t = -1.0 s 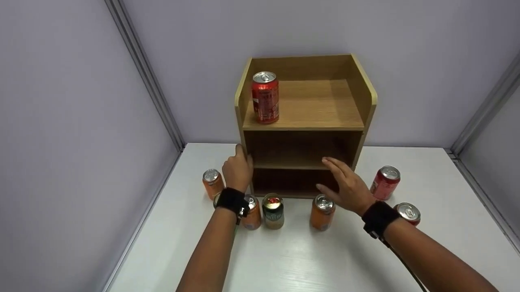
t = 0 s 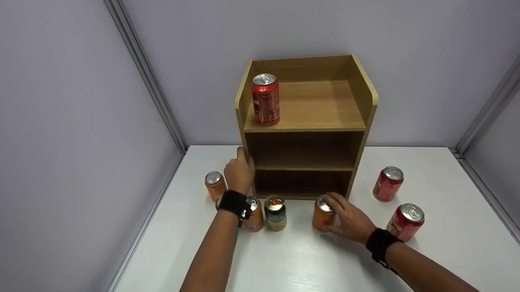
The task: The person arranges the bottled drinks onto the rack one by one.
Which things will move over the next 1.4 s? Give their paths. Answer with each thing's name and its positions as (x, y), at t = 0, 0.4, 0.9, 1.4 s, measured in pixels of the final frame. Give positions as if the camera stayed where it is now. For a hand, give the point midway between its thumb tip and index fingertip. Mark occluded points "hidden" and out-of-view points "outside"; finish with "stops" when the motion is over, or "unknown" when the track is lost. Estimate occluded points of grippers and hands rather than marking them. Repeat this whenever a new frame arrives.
orange soda can: (323, 213) (323, 213) (325, 220) (327, 229)
right hand: (322, 211) (322, 208) (320, 215) (321, 225)

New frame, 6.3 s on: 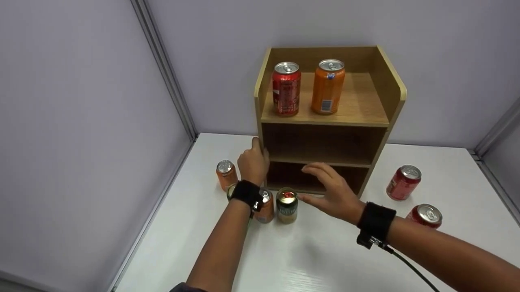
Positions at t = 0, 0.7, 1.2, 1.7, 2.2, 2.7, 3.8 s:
green and gold can: (287, 205) (287, 205) (287, 204) (286, 204) (287, 205) (298, 214) (314, 169)

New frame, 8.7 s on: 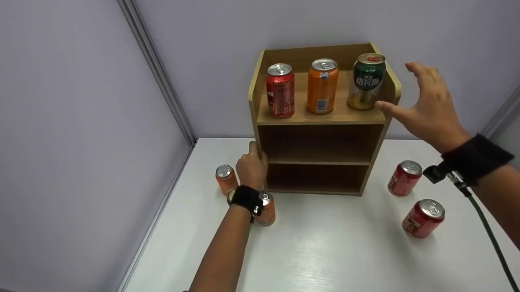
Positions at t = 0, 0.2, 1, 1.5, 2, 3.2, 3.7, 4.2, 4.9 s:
red cola can: (423, 218) (423, 218) (423, 218) (423, 218) (423, 218) (398, 211) (368, 197) (334, 177) (291, 150)
right hand: (390, 85) (405, 103) (438, 167) (428, 196) (423, 207) (398, 202) (364, 188) (330, 169) (286, 141)

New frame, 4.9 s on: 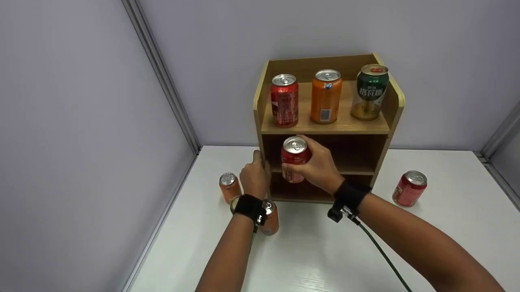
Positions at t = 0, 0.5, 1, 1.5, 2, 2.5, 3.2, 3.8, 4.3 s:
red cola can: (295, 159) (287, 155) (286, 150) stops
right hand: (290, 150) (282, 148) (283, 140) (280, 137) (280, 137) (279, 138) (282, 140) (300, 151) (318, 159)

